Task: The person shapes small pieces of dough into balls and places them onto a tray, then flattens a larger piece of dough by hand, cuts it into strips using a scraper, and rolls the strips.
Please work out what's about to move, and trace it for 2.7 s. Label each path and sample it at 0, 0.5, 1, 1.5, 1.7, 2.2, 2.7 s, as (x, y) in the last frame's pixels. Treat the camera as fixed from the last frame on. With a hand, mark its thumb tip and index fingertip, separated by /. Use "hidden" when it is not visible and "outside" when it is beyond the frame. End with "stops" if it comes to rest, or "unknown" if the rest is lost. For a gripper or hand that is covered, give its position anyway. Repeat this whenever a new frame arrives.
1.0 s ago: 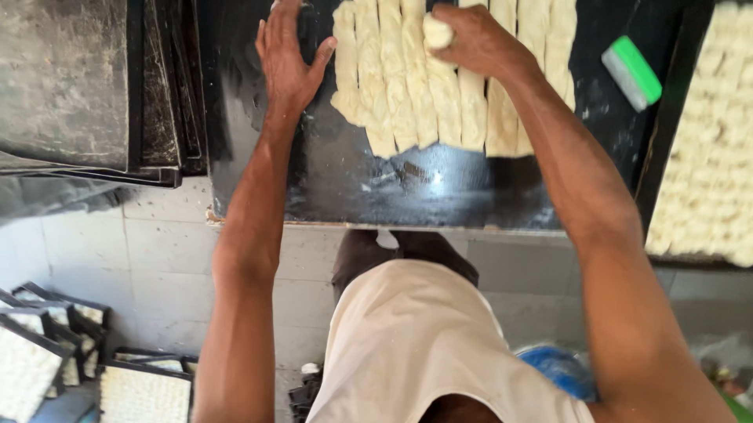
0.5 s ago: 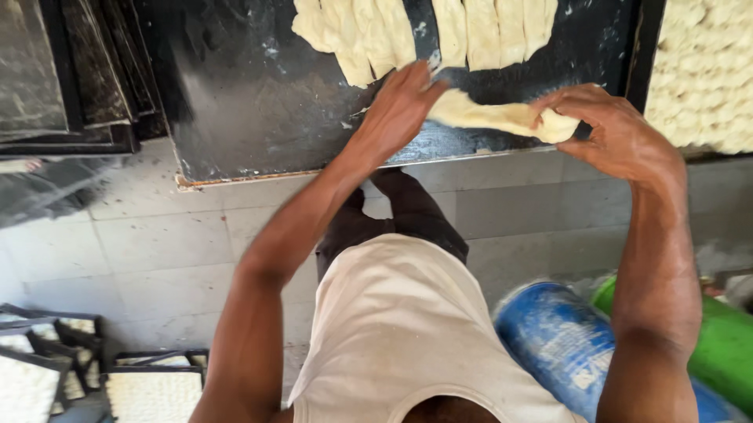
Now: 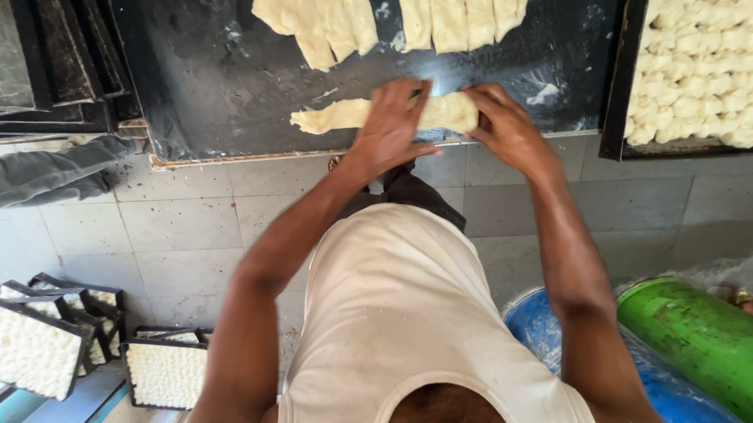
long strip of dough: (386, 114) (386, 119) (464, 108) (561, 87) (587, 75) (476, 74) (424, 70)
left hand: (435, 152)/(426, 81) (473, 136)/(486, 76) (428, 124)/(426, 100) (458, 115)/(463, 84) (463, 105)/(475, 73) (346, 121)/(333, 73) (302, 118)/(277, 67)
right hand: (476, 136)/(472, 95) (497, 121)/(492, 107) (480, 147)/(528, 83) (471, 133)/(501, 73) (464, 133)/(495, 70) (446, 36)/outside unknown

